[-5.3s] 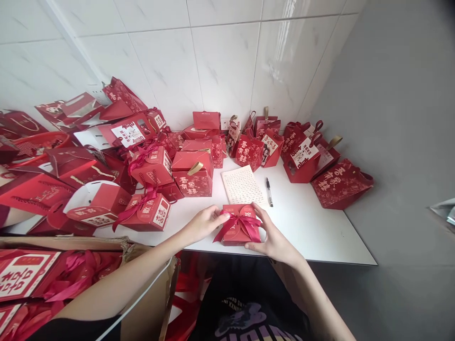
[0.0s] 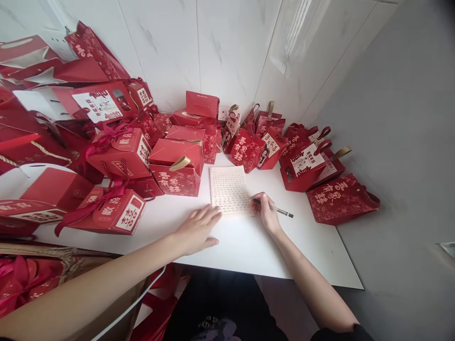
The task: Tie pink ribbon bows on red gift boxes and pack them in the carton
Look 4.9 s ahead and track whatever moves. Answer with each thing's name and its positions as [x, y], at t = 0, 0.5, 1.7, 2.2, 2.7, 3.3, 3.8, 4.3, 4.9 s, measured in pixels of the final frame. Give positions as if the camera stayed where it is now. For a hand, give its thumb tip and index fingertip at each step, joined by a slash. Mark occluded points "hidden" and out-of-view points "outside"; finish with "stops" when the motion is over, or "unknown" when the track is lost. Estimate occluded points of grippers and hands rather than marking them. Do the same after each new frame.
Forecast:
red gift box with pink bow: [122, 153] [122, 153] [122, 153] [111, 151] [108, 138] [199, 230] [181, 222] [184, 218] [181, 221]
black and clear pen: [274, 208] [278, 204] [289, 203] [267, 207] stops
left hand: [216, 239]/[221, 215] [216, 240]/[221, 215] [217, 244]/[222, 217] [130, 156]/[127, 135] [120, 159]/[64, 118] [191, 292]/[166, 207] [168, 249]/[179, 239] [161, 215]/[161, 215] [173, 236]/[174, 236]
right hand: [261, 193]/[255, 200] [254, 202]/[263, 211] [271, 188]/[274, 198] [270, 195]/[267, 186] [268, 196]/[264, 193] [207, 263]/[227, 192] [219, 228]/[215, 219] [198, 225]/[205, 236] [179, 247]/[178, 230]

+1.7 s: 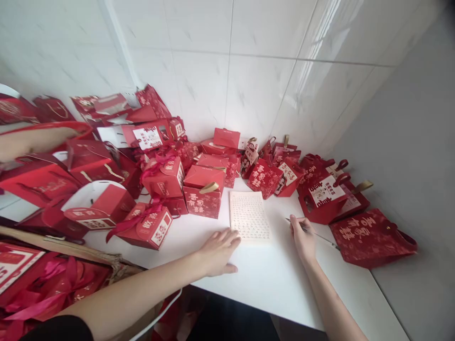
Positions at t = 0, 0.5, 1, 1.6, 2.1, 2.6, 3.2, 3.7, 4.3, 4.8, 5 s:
red gift box with pink bow: [164, 177] [160, 173] [159, 163] [225, 249] [208, 240] [207, 237] [206, 239] [207, 236] [209, 241] stops
black and clear pen: [311, 233] [288, 236] stops
left hand: [236, 270]/[241, 240] [176, 179]/[176, 162] [167, 180]/[138, 150] [224, 307]/[208, 223] [200, 264]/[208, 256] [189, 231]/[188, 231] [202, 252]/[201, 253] [206, 234]/[206, 232] [208, 233]/[202, 235] [207, 232]/[213, 235] [208, 231]/[215, 232]
right hand: [291, 216]/[295, 226] [289, 223]/[287, 213] [288, 223]/[283, 220] [234, 283]/[253, 215] [242, 251]/[237, 241] [223, 245]/[228, 257] [206, 265]/[207, 246] [202, 261]/[196, 261] [214, 267]/[214, 256] [222, 244]/[229, 258] [223, 250]/[230, 266]

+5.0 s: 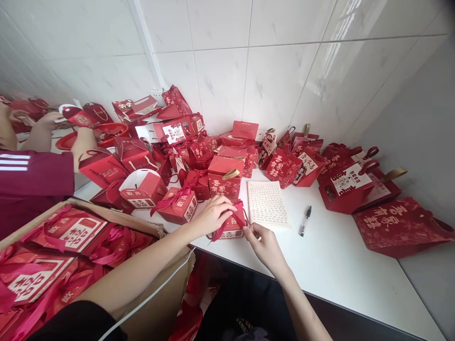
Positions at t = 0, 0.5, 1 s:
left hand: [231, 211]/[236, 212] [230, 213]/[239, 207] [218, 215]/[215, 193]
right hand: [244, 226]/[250, 240] [245, 238]/[246, 252] [260, 246]/[254, 258]

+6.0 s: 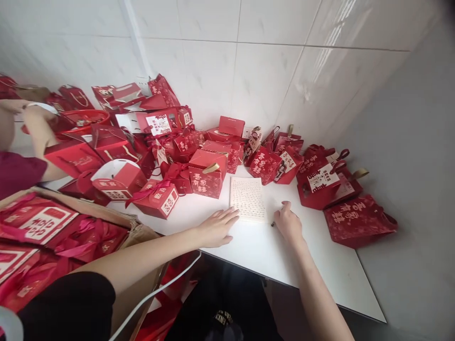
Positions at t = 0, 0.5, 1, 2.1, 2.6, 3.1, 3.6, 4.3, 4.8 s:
red gift box with pink bow: [156, 198] [156, 198] [156, 198] [156, 198] [156, 198] [160, 202] [180, 215] [191, 219] [193, 222]
black and clear pen: [275, 220] [296, 210] [259, 215] [257, 212] [271, 212] [268, 214] stops
left hand: [229, 238]/[238, 220] [228, 236]/[237, 222] [228, 239]/[241, 222] [231, 240]/[241, 222] [232, 245]/[243, 224] [162, 205]/[146, 181] [162, 238]/[177, 196] [176, 228]/[184, 213] [177, 216]/[175, 221]
right hand: [278, 212]/[282, 204] [297, 199]/[289, 205] [239, 210]/[248, 219] [242, 211]/[251, 219] [267, 203]/[267, 199] [278, 208]/[280, 201] [233, 227]/[230, 225] [192, 223]/[203, 230] [189, 230]/[197, 240]

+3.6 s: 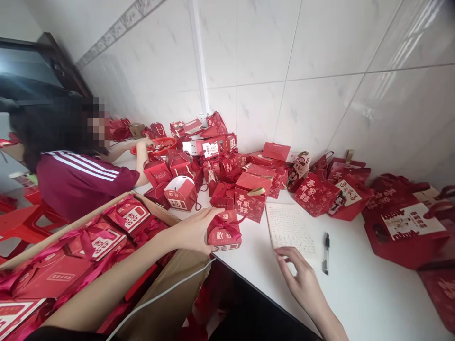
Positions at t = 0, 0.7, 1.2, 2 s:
red gift box with pink bow: [224, 231] [234, 238] [236, 241] [236, 243]
left hand: [211, 249]/[226, 213] [223, 243]/[230, 230] [224, 232]/[221, 236] [237, 241]/[240, 224]
right hand: [280, 258]/[275, 255] [239, 242]/[248, 252] [235, 248]/[241, 261] [242, 252]/[246, 263]

